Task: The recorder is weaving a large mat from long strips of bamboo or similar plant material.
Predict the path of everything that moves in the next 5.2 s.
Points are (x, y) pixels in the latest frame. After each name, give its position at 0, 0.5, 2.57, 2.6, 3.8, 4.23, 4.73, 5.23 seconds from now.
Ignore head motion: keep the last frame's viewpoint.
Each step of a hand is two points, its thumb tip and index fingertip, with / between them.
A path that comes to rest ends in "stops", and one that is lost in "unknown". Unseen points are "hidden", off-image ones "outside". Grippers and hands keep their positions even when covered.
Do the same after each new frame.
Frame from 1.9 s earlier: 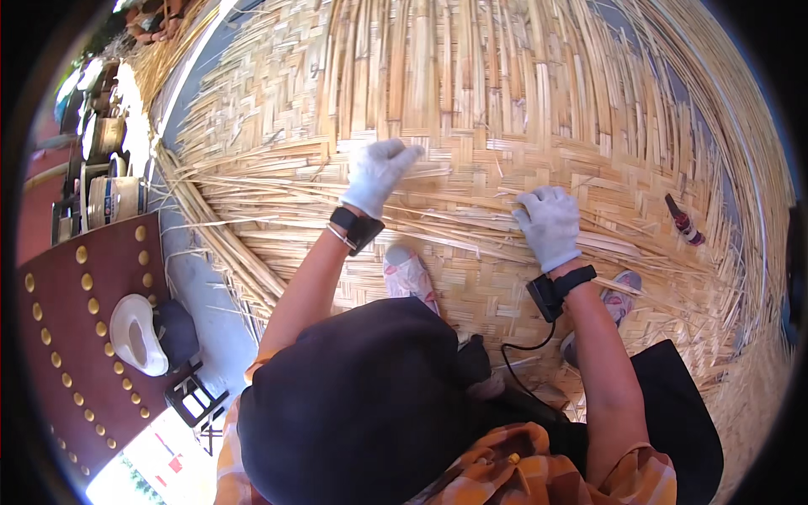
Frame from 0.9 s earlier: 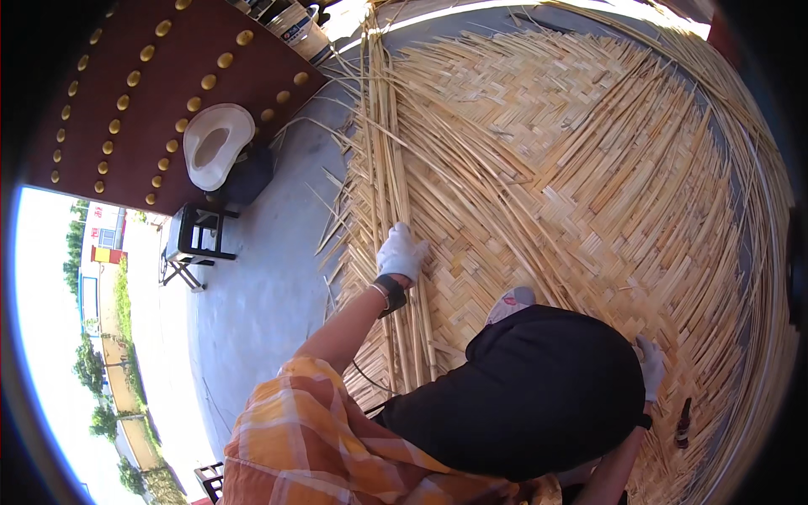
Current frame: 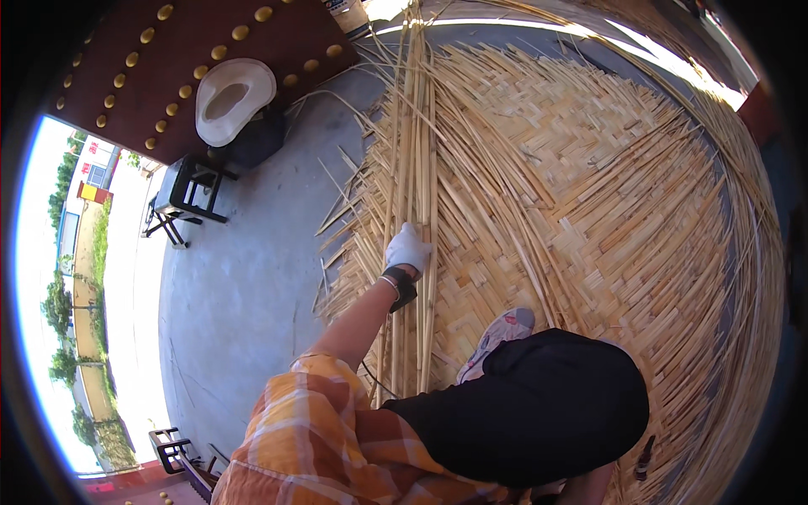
long flat reed strip: hidden hidden (398, 231) (396, 235) (340, 201) (139, 167) (601, 439) hidden
left hand: (421, 237)/(413, 237) (421, 216)/(416, 218) (414, 241)/(412, 242) (410, 242)/(405, 241) (334, 198)/(342, 213) (121, 177)/(145, 161) outside unknown
right hand: (598, 346)/(601, 340) (596, 341)/(599, 332) (586, 333)/(591, 328) stops

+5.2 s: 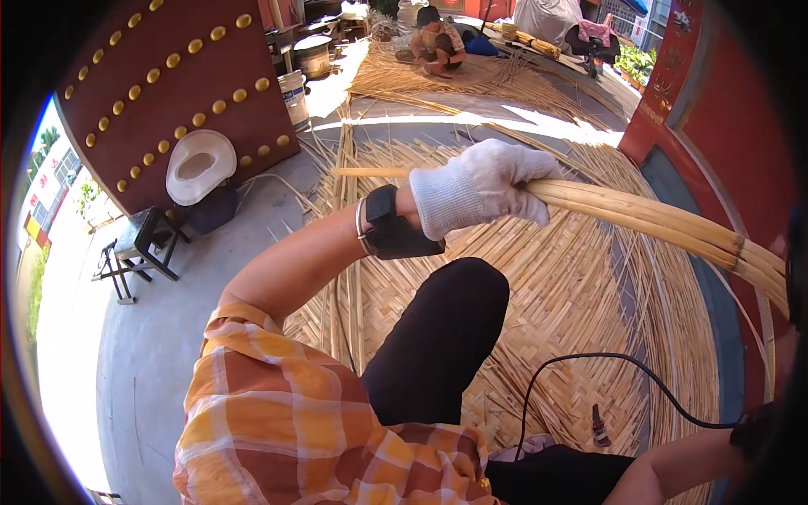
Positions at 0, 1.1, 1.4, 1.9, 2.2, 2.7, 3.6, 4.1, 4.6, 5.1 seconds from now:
long flat reed strip: (656, 221) (527, 292) (510, 280) (505, 299) (515, 342) (516, 304) (581, 247) (629, 233) (652, 282) (661, 297)
knife with red wrapped handle: (598, 427) (598, 427) (598, 427) (598, 427) (598, 427) (610, 421) (615, 223) (671, 262) (669, 314) (677, 331)
left hand: (548, 216)/(556, 186) (521, 265)/(532, 275) (506, 255)/(511, 255) (478, 246)/(482, 247) (485, 269)/(489, 266) (497, 256)/(501, 250) (566, 285)/(572, 283) (605, 238)/(603, 244) (625, 274)/(622, 272) (636, 284)/(633, 278)

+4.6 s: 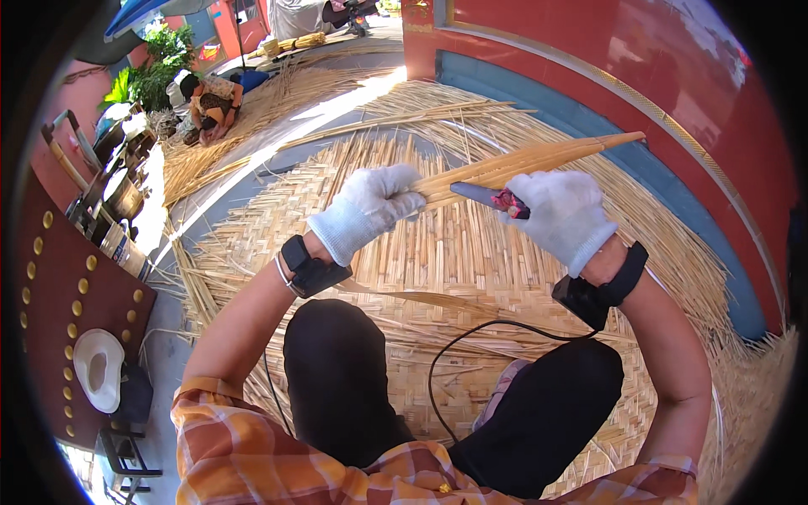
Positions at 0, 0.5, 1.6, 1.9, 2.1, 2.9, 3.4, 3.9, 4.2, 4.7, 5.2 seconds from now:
long flat reed strip: (461, 181) (483, 187) (357, 151) (311, 142) (278, 162) (267, 176) (275, 176) (285, 161) (256, 153) (260, 150) (357, 168)
knife with red wrapped handle: (497, 198) (527, 204) (599, 156) (355, 106) (281, 112) (239, 160) (292, 190) (477, 183) (275, 166) (320, 175) (602, 221)
left hand: (422, 199)/(421, 198) (442, 198)/(437, 195) (364, 140)/(371, 132) (315, 108)/(324, 100) (269, 101)/(279, 96) (227, 127)/(243, 123) (208, 108)/(219, 107) (143, 115)/(158, 108) (180, 108)/(188, 101) (177, 116)/(183, 111) (168, 155)/(179, 145)
right hand: (508, 212)/(524, 199) (550, 201)/(555, 203) (606, 144)/(588, 150) (381, 101)/(383, 121) (309, 105)/(317, 120) (256, 168)/(277, 162) (315, 194)/(338, 185) (484, 191)/(500, 185) (306, 176)/(323, 158) (345, 170)/(364, 170) (605, 222)/(611, 225)

